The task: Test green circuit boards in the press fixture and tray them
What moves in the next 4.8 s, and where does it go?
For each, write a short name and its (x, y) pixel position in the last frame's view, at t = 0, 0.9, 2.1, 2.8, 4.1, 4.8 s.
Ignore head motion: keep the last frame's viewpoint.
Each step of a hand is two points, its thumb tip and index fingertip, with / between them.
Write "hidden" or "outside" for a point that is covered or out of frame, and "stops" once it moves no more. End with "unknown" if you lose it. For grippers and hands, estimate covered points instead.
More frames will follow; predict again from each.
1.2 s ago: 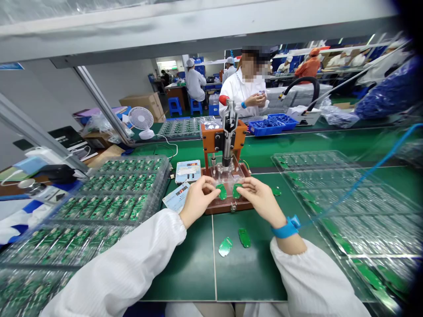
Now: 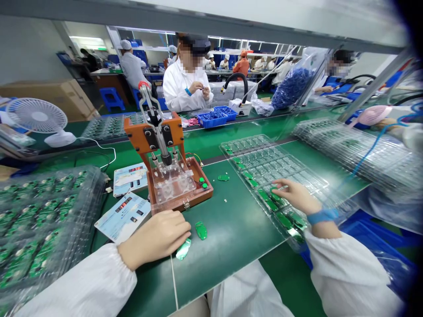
red-handled press lever: (143, 86) (143, 86) (143, 86) (143, 86) (142, 81) (144, 141)
green oval circuit board: (183, 249) (183, 252) (165, 218) (165, 193) (157, 194) (157, 194)
green oval circuit board: (201, 230) (201, 230) (183, 186) (183, 188) (174, 187) (174, 187)
left hand: (189, 231)/(184, 236) (181, 261)/(187, 245) (167, 224)/(172, 216) (169, 196)/(168, 190) (161, 195)/(163, 187) (128, 177)/(136, 177)
right hand: (273, 190)/(273, 185) (263, 195)/(260, 192) (184, 189)/(179, 183) (185, 190)/(180, 185) (129, 44)/(135, 70) (161, 151)/(137, 128)

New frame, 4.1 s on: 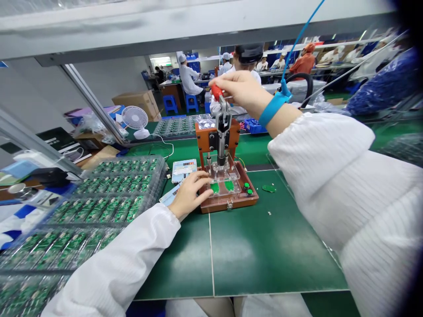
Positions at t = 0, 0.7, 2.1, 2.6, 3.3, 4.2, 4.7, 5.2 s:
red-handled press lever: (217, 92) (233, 142) (229, 150) stops
left hand: (211, 189)/(213, 182) (189, 168)/(193, 169) (193, 202)/(189, 175) (188, 205)/(185, 175) unknown
right hand: (215, 64)/(211, 83) (238, 152)/(224, 132) (226, 171)/(226, 149) (226, 172)/(228, 149) (225, 172)/(228, 150) (231, 168)/(226, 150) stops

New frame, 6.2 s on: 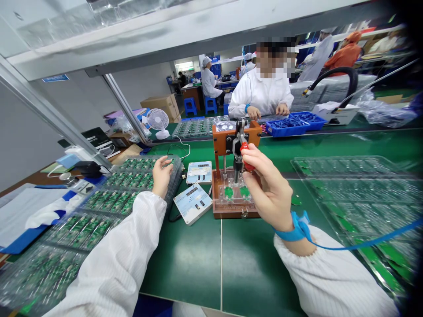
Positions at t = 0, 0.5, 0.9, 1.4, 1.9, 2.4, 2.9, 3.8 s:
red-handled press lever: (247, 157) (247, 156) (247, 157) (247, 155) (247, 83) (236, 99) stops
green oval circuit board: (229, 192) (229, 192) (229, 192) (229, 192) (229, 192) (229, 192) (228, 193) (280, 232)
green oval circuit board: (245, 191) (245, 191) (245, 191) (245, 191) (245, 191) (245, 191) (244, 194) (287, 231)
left hand: (173, 165)/(167, 157) (172, 165)/(170, 158) (174, 165)/(172, 159) (175, 166)/(174, 161) (176, 165)/(175, 161) (199, 174)/(201, 171) (228, 193)/(228, 185) (251, 228)/(238, 230)
right hand: (248, 176)/(243, 156) (248, 174)/(243, 156) (246, 173)/(243, 156) (248, 170)/(242, 158) (246, 59)/(232, 60) (267, 144)/(267, 135) (246, 189)/(243, 185) (284, 225)/(281, 223)

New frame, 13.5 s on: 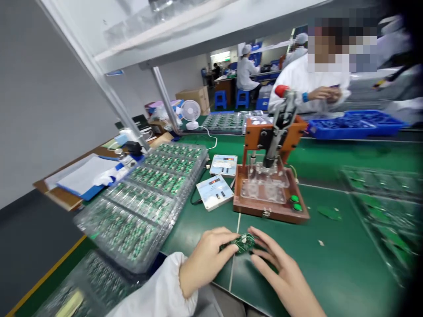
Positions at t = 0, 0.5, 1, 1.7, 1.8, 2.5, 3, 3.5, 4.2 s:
red-handled press lever: (282, 92) (282, 92) (282, 92) (282, 92) (282, 92) (282, 92) (282, 92) (279, 89) (299, 133)
bunch of green circuit boards: (243, 243) (243, 238) (264, 247) (261, 246) (262, 244) (269, 251) stops
green oval circuit board: hidden hidden (251, 243) (247, 238) (247, 235) (253, 190) stops
green oval circuit board: hidden (286, 244) (272, 240) (270, 241) (270, 239) (273, 192) stops
left hand: (238, 246)/(250, 245) (248, 242)/(250, 242) (261, 265)/(260, 239) (242, 243)/(253, 241) (243, 244)/(253, 241) (253, 193)/(256, 189) (255, 198)/(256, 189) (280, 246)/(286, 227) (277, 240)/(283, 231)
right hand: (256, 254)/(251, 233) (286, 250)/(281, 241) (294, 272)/(268, 247) (270, 248)/(266, 234) (272, 247)/(267, 234) (272, 196)/(268, 189) (275, 198)/(272, 190) (297, 80)/(288, 87) (302, 147)/(282, 127)

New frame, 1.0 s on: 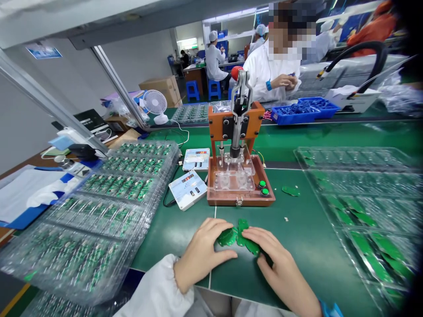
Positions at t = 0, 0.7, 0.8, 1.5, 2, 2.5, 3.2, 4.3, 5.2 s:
red-handled press lever: (237, 73) (237, 73) (237, 73) (237, 73) (237, 73) (235, 73) (247, 117) (245, 139) (247, 140)
green oval circuit board: (226, 237) (222, 232) (222, 229) (224, 183) stops
green oval circuit board: (245, 229) (243, 229) (243, 228) (242, 182) stops
left hand: (237, 255)/(234, 230) (218, 237)/(229, 233) (220, 238)/(228, 233) (225, 186)/(227, 181) (227, 190)/(227, 182) (252, 233)/(256, 213) (249, 227)/(254, 217) (196, 190)/(199, 164) (191, 195)/(195, 164)
right hand: (265, 253)/(242, 236) (244, 235)/(240, 223) (246, 235)/(241, 223) (242, 185)/(238, 179) (244, 187)/(241, 179) (250, 62)/(244, 71) (254, 134)/(230, 112) (248, 159)/(239, 140) (248, 159)/(240, 139)

